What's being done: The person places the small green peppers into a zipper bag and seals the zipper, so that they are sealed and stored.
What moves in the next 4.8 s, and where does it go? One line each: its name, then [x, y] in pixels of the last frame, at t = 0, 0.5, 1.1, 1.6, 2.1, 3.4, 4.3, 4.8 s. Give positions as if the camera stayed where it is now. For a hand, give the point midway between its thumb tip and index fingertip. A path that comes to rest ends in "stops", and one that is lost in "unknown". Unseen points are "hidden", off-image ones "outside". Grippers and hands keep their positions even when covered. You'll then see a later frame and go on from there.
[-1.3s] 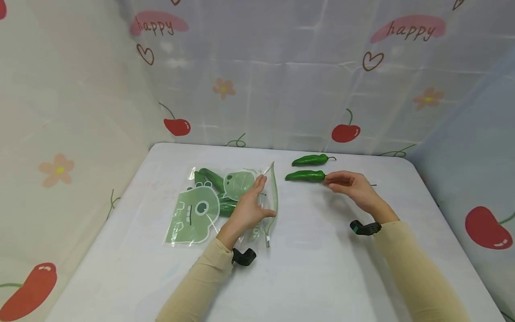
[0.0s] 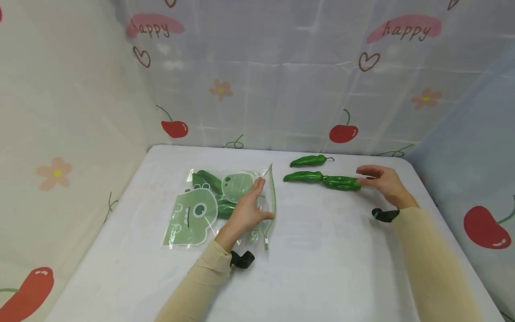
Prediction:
green pepper: [341, 183] [341, 183] [342, 185] [341, 186] [334, 185] [295, 190] [283, 189] [274, 192]
right hand: [358, 175] [355, 183] [354, 186] [354, 188] [348, 187] [311, 191] [295, 188] [289, 188]

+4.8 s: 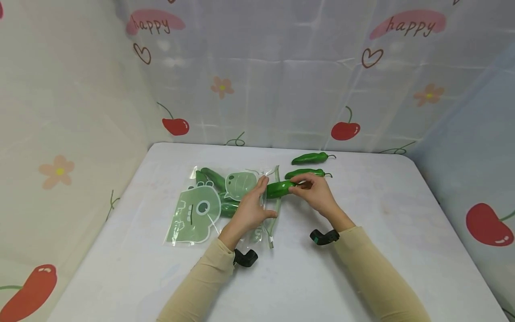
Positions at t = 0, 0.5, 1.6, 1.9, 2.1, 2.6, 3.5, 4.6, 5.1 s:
green pepper: [277, 190] [273, 190] [265, 190] hidden hidden hidden hidden hidden hidden
right hand: [292, 186] [292, 183] [279, 179] [274, 180] [273, 179] [273, 178] [289, 174] [326, 168] [321, 172]

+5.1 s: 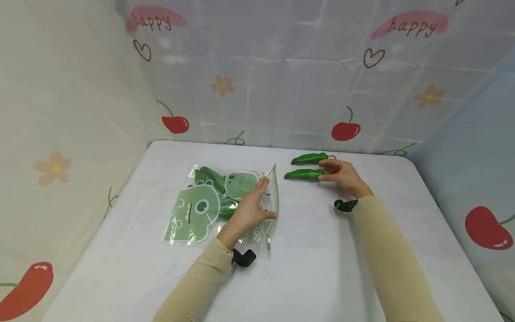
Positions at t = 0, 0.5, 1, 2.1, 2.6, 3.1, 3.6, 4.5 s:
green pepper: [305, 174] [305, 174] [305, 175] [311, 170] [309, 170] [305, 176] [300, 182] [291, 192]
right hand: [321, 172] [320, 174] [318, 177] [325, 174] [324, 173] [322, 178] [316, 183] [306, 193]

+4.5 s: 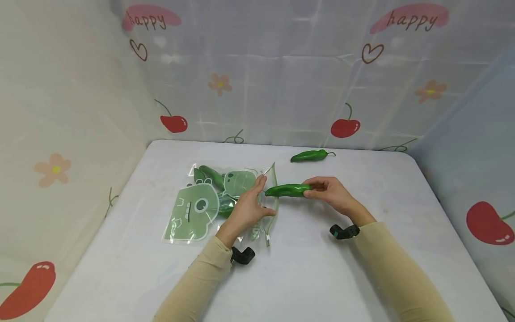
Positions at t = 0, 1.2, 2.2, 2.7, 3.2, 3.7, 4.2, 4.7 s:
green pepper: [289, 191] [279, 196] [271, 196] [267, 194] [266, 192] hidden hidden hidden
right hand: [305, 191] [291, 196] [283, 195] [282, 188] [281, 186] [274, 187] stops

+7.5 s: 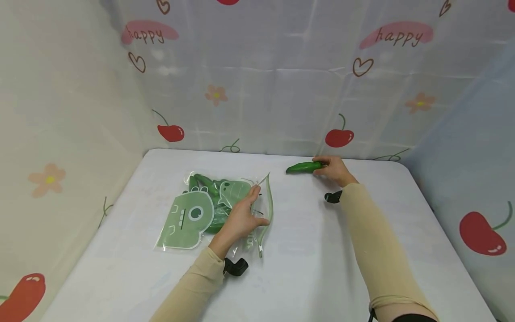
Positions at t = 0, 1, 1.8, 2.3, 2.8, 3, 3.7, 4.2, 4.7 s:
green pepper: [305, 167] [301, 170] [298, 174] [294, 183] [286, 193] [283, 195] [276, 198] [270, 200] [265, 201]
right hand: [315, 167] [312, 172] [310, 176] [308, 185] [300, 194] [296, 196] [287, 199] [281, 201] [280, 200]

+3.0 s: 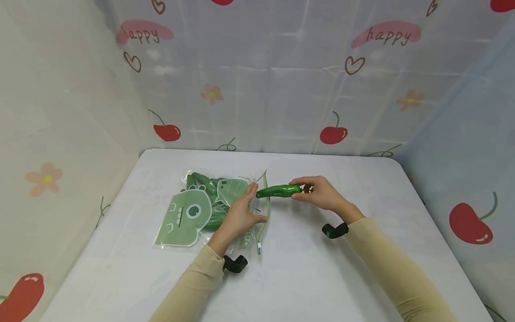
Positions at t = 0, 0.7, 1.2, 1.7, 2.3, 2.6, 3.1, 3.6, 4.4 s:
green pepper: [279, 191] [272, 194] [267, 197] [262, 197] [261, 197] [259, 197] [257, 197] hidden hidden
right hand: [292, 192] [283, 195] [278, 197] [276, 197] [276, 193] [275, 191] [271, 191] [265, 188] [262, 187]

